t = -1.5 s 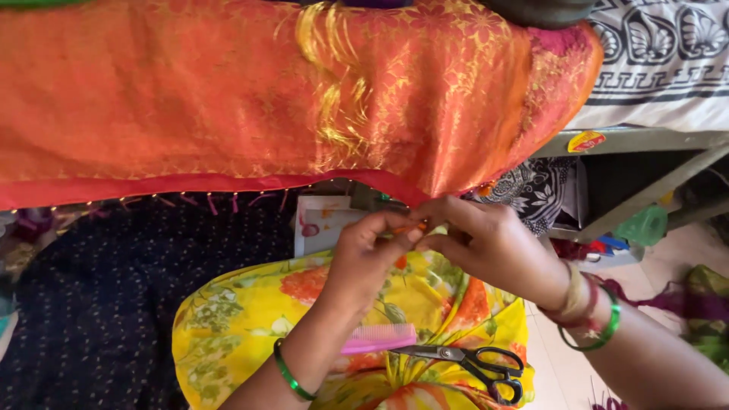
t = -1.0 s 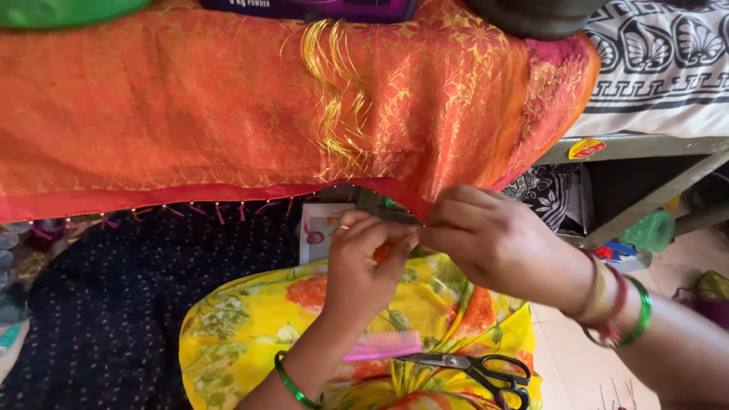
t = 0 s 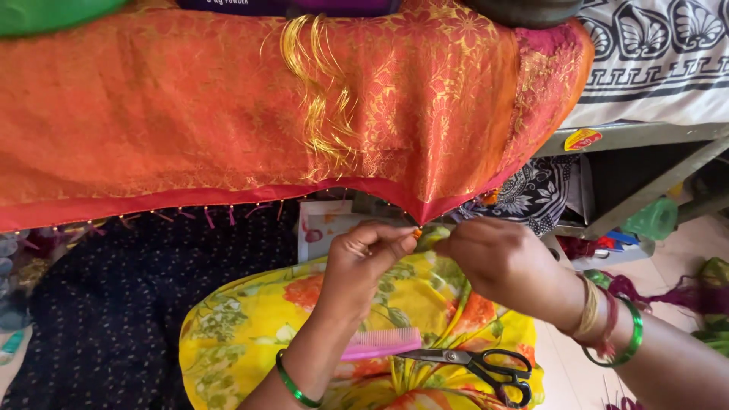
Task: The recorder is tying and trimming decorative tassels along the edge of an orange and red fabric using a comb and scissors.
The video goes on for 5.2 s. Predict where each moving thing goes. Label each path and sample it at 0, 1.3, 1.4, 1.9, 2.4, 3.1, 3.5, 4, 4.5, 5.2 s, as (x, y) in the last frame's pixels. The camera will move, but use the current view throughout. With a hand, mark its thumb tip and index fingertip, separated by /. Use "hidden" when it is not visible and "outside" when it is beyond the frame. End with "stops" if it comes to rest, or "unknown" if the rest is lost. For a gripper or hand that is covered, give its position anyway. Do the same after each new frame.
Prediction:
orange and red saree: (302, 112) (325, 114) (326, 115) (331, 110) (330, 112) (334, 108) (325, 107) stops
small orange tassel: (416, 235) (429, 226) (430, 226) (437, 226) (437, 227) (432, 231) (429, 233) (447, 250) (444, 247) (444, 237)
left hand: (410, 243)/(408, 234) (426, 233)/(421, 223) (428, 234)/(417, 226) (441, 238)/(430, 230) (437, 241)/(430, 237) (433, 235)/(432, 231) (419, 234)/(421, 231) (434, 242)/(430, 243) (430, 244)/(428, 242) (436, 247)/(450, 229)
right hand: (465, 251)/(444, 245) (442, 226)/(438, 224) (443, 226)/(435, 226) (440, 226)/(437, 229) (442, 230)/(440, 226) (458, 231)/(457, 222) (448, 235)/(435, 215) (454, 242)/(452, 228) (457, 240)/(456, 229) (450, 250)/(451, 245)

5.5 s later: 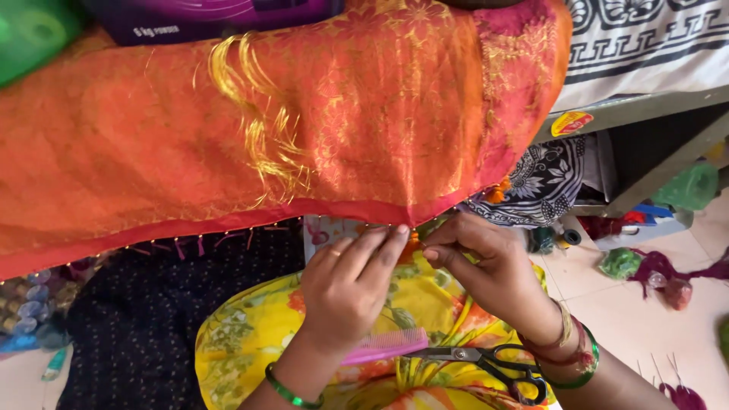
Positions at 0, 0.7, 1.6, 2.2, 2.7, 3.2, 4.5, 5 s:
black-handled scissors: (476, 358) (476, 358) (476, 358) (476, 358) (476, 358) (476, 358) (504, 367) (494, 304)
orange and red saree: (285, 125) (273, 121) (275, 120) (266, 126) (275, 126) (271, 128) (285, 119) (273, 126)
small orange tassel: (411, 244) (394, 248) (399, 247) (402, 245) (407, 241) (401, 254) (389, 196) (388, 219)
left hand: (386, 254)/(402, 225) (380, 233)/(375, 238) (394, 243)/(394, 244) (399, 251)/(394, 248) (411, 258)/(405, 256) (385, 240)/(380, 245) (388, 207)/(384, 209) (375, 236)/(370, 240)
right hand: (430, 252)/(434, 249) (440, 250)/(413, 248) (410, 240)/(410, 214) (419, 244)/(410, 228) (457, 227)/(465, 201) (442, 243)/(442, 234) (546, 404)/(528, 366) (519, 361)/(531, 355)

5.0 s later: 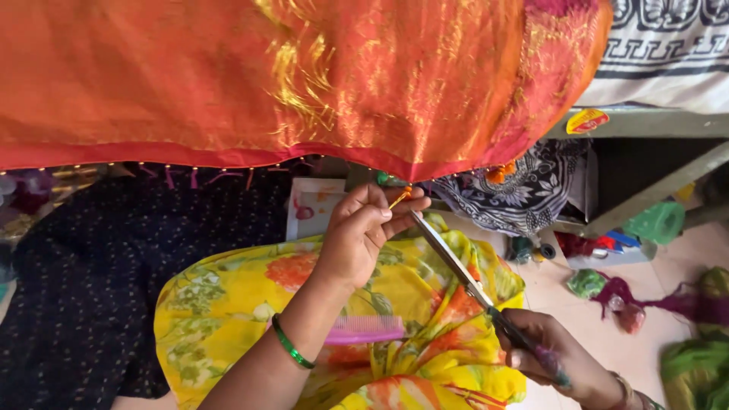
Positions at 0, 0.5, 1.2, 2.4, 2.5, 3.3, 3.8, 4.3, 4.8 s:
black-handled scissors: (484, 301) (482, 290) (511, 285) (459, 209) (455, 208) (469, 299) (452, 326) stops
orange and red saree: (305, 80) (297, 77) (301, 73) (301, 76) (301, 75) (322, 98) stops
small orange tassel: (406, 194) (400, 193) (401, 176) (392, 185) (392, 185) (404, 180) stops
bunch of orange silk threads: hidden hidden hidden hidden hidden hidden (370, 219) (358, 229) (348, 237)
left hand: (385, 212)/(381, 214) (378, 213)/(375, 214) (396, 191)/(388, 172) (393, 204)/(397, 202) (394, 204)/(400, 203) (362, 203)/(372, 204) (354, 195)/(364, 195) (326, 226)/(318, 222) (343, 230)/(344, 223)
right hand: (501, 358)/(511, 355) (511, 349)/(512, 339) (526, 341)/(537, 331) (477, 273)/(505, 228) (471, 274)/(496, 221) (488, 346)/(506, 328) (388, 253)/(375, 240) (402, 215)/(405, 210) (371, 250)/(382, 227)

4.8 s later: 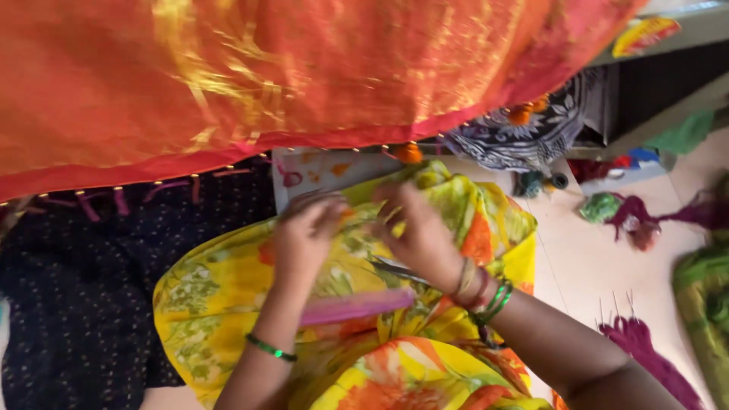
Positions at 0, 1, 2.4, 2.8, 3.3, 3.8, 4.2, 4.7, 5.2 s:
pink comb: (355, 306) (277, 292) (511, 239) (552, 228) (511, 236) (492, 248) (525, 229) (546, 255) (443, 274)
bunch of orange silk threads: (344, 213) (417, 196) (490, 239) (488, 244) (485, 240) (480, 247) (483, 241) (451, 223) (422, 229)
left hand: (337, 205)/(338, 198) (413, 189)/(413, 183) (478, 249)/(479, 249) (471, 249)/(472, 249) (467, 250)/(469, 248) (469, 250)/(468, 249) (462, 248)/(463, 247) (440, 221)/(442, 218) (435, 233)/(439, 219)
right hand: (369, 226)/(378, 199) (348, 323)/(331, 307) (534, 272)/(539, 265) (550, 268)/(549, 260) (530, 279)/(528, 260) (525, 286)/(522, 266) (539, 268)/(544, 257) (561, 277)/(555, 259) (444, 235)/(439, 221)

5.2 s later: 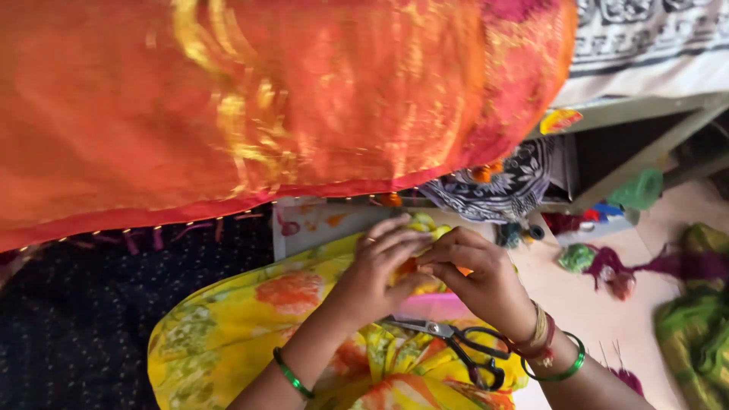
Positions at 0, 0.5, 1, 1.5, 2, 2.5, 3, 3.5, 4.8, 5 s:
orange and red saree: (273, 102) (273, 102) (284, 124) (293, 120) (304, 120) (284, 126) stops
bunch of orange silk threads: (408, 266) (441, 265) (425, 272) (429, 268) outside (464, 239) hidden hidden hidden hidden
left hand: (420, 270)/(423, 257) (380, 253)/(370, 237) (357, 211)/(358, 199) (371, 225)/(376, 215) (385, 222)/(387, 210) (366, 235)/(367, 222) (381, 257)/(380, 244) (379, 257)/(378, 254) stops
right hand: (428, 271)/(423, 259) (476, 234)/(472, 230) (433, 259)/(430, 255) (442, 242)/(439, 237) outside (477, 186)/(464, 199) (421, 241)/(402, 229) (412, 239)/(396, 228) stops

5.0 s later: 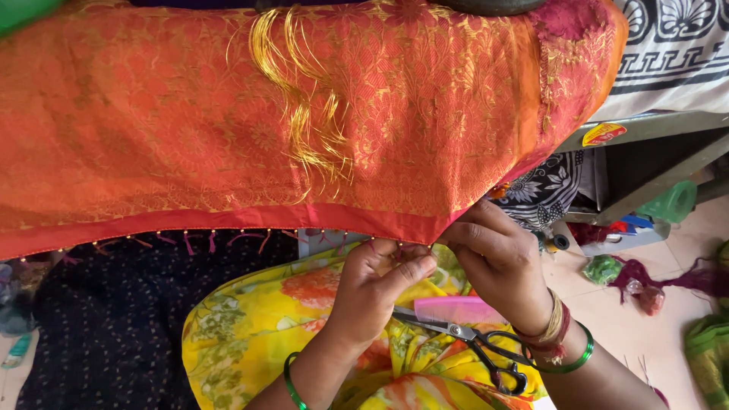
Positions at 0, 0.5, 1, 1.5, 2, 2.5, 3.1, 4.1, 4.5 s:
bunch of orange silk threads: hidden hidden (458, 257) (432, 269) (465, 236) (473, 221) (437, 260) (434, 238) (414, 242)
left hand: (425, 263)/(426, 254) (427, 268)/(427, 261) (437, 237)/(433, 244) (444, 240)/(460, 235) (449, 241)/(460, 245) (444, 240)/(457, 255) (433, 254)/(447, 253) (423, 230)/(435, 229) (416, 225)/(426, 226)
right hand: (456, 245)/(442, 233) (446, 266)/(429, 256) (488, 248)/(476, 243) (490, 242)/(485, 245) (505, 199)/(514, 201) (540, 190)/(551, 194) (458, 363)/(462, 317) (452, 258)/(446, 249) (484, 325)/(475, 310)

